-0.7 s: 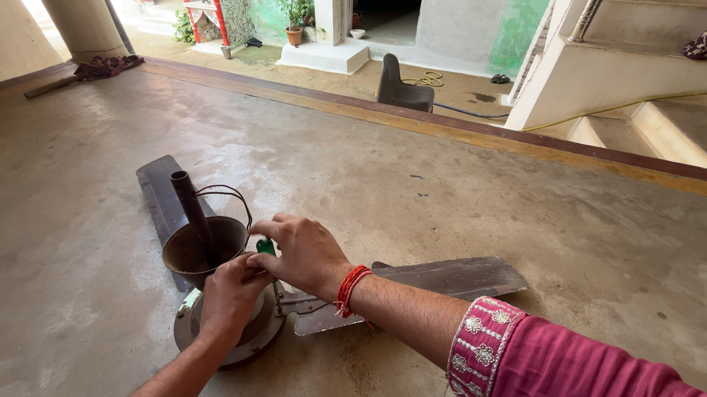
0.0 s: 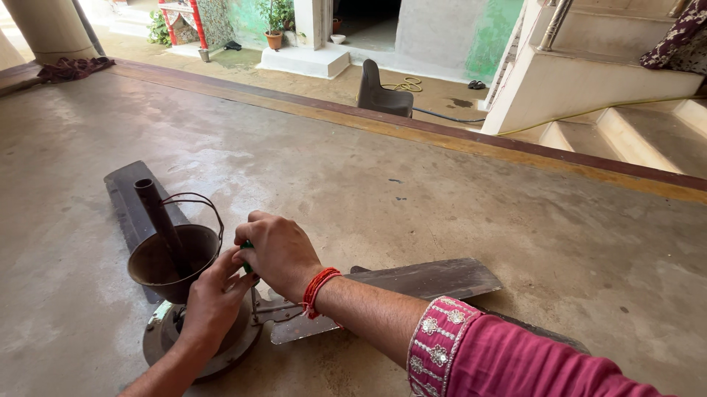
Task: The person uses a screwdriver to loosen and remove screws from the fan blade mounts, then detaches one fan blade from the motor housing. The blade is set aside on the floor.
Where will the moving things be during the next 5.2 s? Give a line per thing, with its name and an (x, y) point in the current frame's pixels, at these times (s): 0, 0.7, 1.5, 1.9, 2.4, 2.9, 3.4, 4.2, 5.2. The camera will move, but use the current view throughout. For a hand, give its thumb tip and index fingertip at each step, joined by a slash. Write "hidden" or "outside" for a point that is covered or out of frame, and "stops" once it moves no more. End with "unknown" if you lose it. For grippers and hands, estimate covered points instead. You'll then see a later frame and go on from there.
left hand: (254, 275)/(246, 244) (261, 274)/(251, 264) (253, 274)/(254, 252) (258, 273)/(255, 260) (265, 274)/(252, 265) (256, 274)/(257, 257) stops
right hand: (237, 251)/(244, 249) (233, 258)/(246, 241) (242, 251)/(255, 250) (237, 254)/(249, 240) (235, 257)/(262, 243) (243, 251)/(254, 246) (236, 260)/(260, 245) (240, 258)/(251, 253) (245, 256)/(256, 248)

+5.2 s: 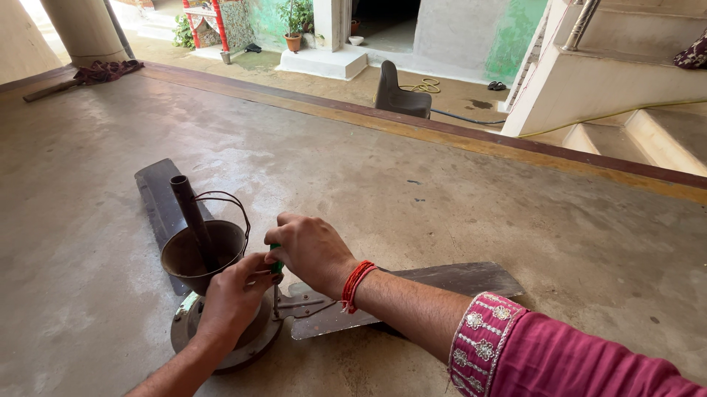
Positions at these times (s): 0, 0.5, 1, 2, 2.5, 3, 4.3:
left hand: (274, 277)/(273, 263) (273, 273)/(270, 264) (281, 278)/(269, 269) (282, 275)/(267, 270) (276, 281)/(272, 270) (273, 281)/(261, 271) (248, 339)/(193, 298)
right hand: (264, 257)/(275, 249) (258, 264)/(261, 242) (254, 261)/(272, 252) (255, 263)/(281, 253) (261, 255)/(268, 252) (254, 259)/(281, 253) (241, 268)/(253, 254)

